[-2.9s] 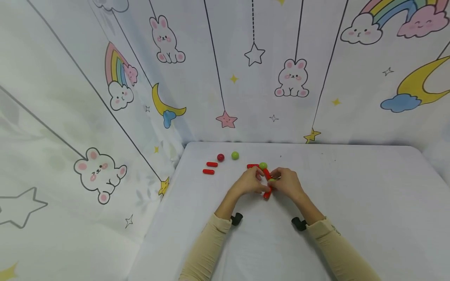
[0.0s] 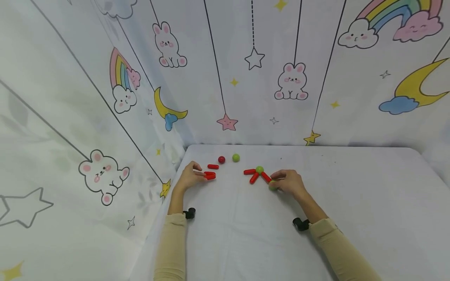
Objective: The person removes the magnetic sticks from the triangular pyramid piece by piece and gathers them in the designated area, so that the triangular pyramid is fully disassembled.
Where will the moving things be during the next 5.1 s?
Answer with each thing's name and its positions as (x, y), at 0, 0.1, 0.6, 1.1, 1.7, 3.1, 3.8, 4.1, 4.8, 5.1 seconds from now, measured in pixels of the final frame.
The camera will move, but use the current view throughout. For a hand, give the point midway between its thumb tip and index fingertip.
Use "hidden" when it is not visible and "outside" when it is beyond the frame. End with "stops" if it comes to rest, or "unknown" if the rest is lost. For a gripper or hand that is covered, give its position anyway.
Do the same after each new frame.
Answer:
red magnetic stick: (266, 178) (267, 178) (266, 178) (265, 178) (265, 181) (262, 187) stops
red magnetic stick: (254, 178) (254, 179) (254, 178) (253, 178) (253, 178) (259, 177) (262, 175) stops
red magnetic stick: (250, 172) (250, 172) (249, 172) (249, 172) (252, 171) (265, 170) (272, 171) hidden hidden hidden
green magnetic ball: (273, 185) (273, 186) (272, 185) (271, 188) (268, 191) (256, 192) stops
green magnetic ball: (259, 169) (260, 169) (259, 170) (259, 170) (262, 173) hidden (270, 182) (272, 182) hidden hidden
left hand: (204, 175) (204, 175) (203, 172) (204, 171) (220, 170) (257, 190) stops
right hand: (273, 181) (273, 182) (272, 182) (271, 183) (269, 184) (268, 179) (263, 186) stops

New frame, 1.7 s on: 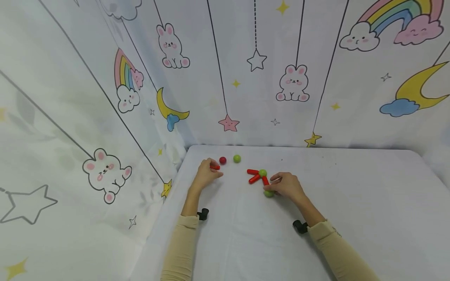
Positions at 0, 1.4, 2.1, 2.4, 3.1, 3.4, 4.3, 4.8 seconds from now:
red magnetic stick: (266, 182) (263, 187) (262, 188) (262, 189) (262, 190) (262, 190) (263, 190) (266, 189)
red magnetic stick: (255, 179) (260, 177) (263, 176) (264, 176) (264, 178) (265, 178) hidden hidden
red magnetic stick: (253, 172) (267, 171) (273, 172) hidden hidden hidden hidden hidden
green magnetic ball: (269, 192) (257, 193) (254, 191) (253, 190) (253, 191) (254, 192) (253, 192) (244, 182)
green magnetic ball: (263, 173) hidden (272, 183) (273, 183) hidden hidden hidden hidden
left hand: (221, 170) (258, 191) (255, 189) (255, 188) (256, 189) (256, 188) (256, 189) (246, 180)

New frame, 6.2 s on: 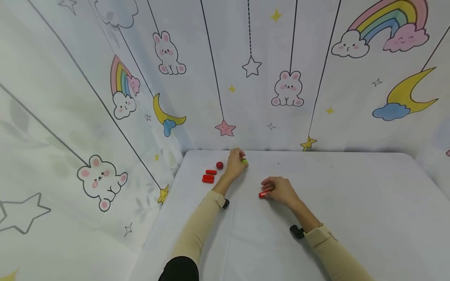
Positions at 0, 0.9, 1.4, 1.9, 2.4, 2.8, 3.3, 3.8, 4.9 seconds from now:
red magnetic stick: (263, 194) (264, 193) (266, 193) (265, 192) (264, 192) (264, 191) (263, 191) (253, 187) (210, 185)
left hand: (246, 160) (249, 159) (252, 173) (262, 188) (265, 190) (262, 187) (261, 187) (249, 181) (204, 178)
right hand: (265, 191) (266, 190) (276, 185) (275, 186) stops

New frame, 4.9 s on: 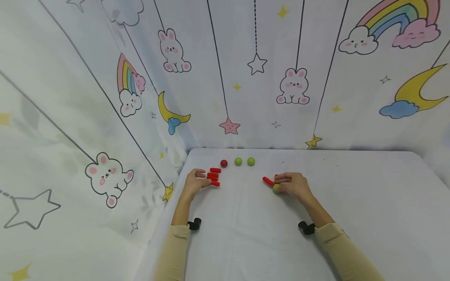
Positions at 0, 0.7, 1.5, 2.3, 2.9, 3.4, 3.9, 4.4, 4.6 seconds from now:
red magnetic stick: (268, 182) (268, 182) (267, 183) (263, 187) (263, 189) (264, 190) (263, 190) (254, 186) (247, 184)
red magnetic stick: (277, 177) (276, 177) (275, 177) (268, 180) stops
left hand: (209, 176) (206, 178) (206, 171) (241, 176) (259, 182) (261, 182) (261, 182) (250, 177) (243, 176)

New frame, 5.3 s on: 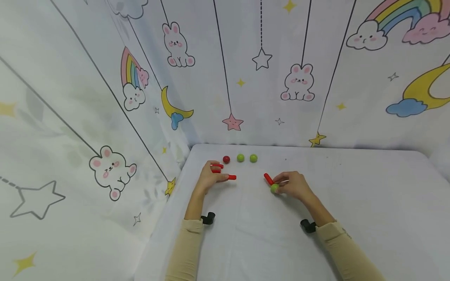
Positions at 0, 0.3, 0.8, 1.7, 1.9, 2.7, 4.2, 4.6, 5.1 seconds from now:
red magnetic stick: (231, 177) (222, 177) (213, 178) (213, 181) (213, 182) hidden (212, 182) stops
red magnetic stick: (269, 180) (268, 180) (266, 181) (265, 183) (265, 182) (264, 184) (259, 190) stops
green magnetic ball: (275, 188) (274, 188) (274, 188) (274, 188) (274, 188) (274, 189) (269, 193) stops
left hand: (224, 169) (214, 169) (204, 172) (206, 174) (206, 174) (228, 168) (256, 182) stops
right hand: (277, 187) (276, 187) (275, 188) (275, 188) (275, 188) (275, 189) (269, 194) stops

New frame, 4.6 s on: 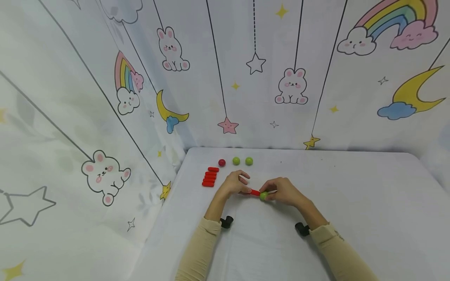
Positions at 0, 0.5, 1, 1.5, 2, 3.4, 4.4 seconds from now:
red magnetic stick: (255, 193) (254, 193) (247, 190) (232, 187) (218, 188) (207, 188) (208, 188)
green magnetic ball: (264, 196) (263, 196) (264, 196) (264, 195) (263, 195) (264, 195) (263, 183)
left hand: (251, 185) (251, 186) (245, 184) (228, 181) (214, 182) (202, 185) (203, 184)
right hand: (264, 197) (263, 197) (265, 196) (265, 196) (265, 196) (265, 196) (264, 184)

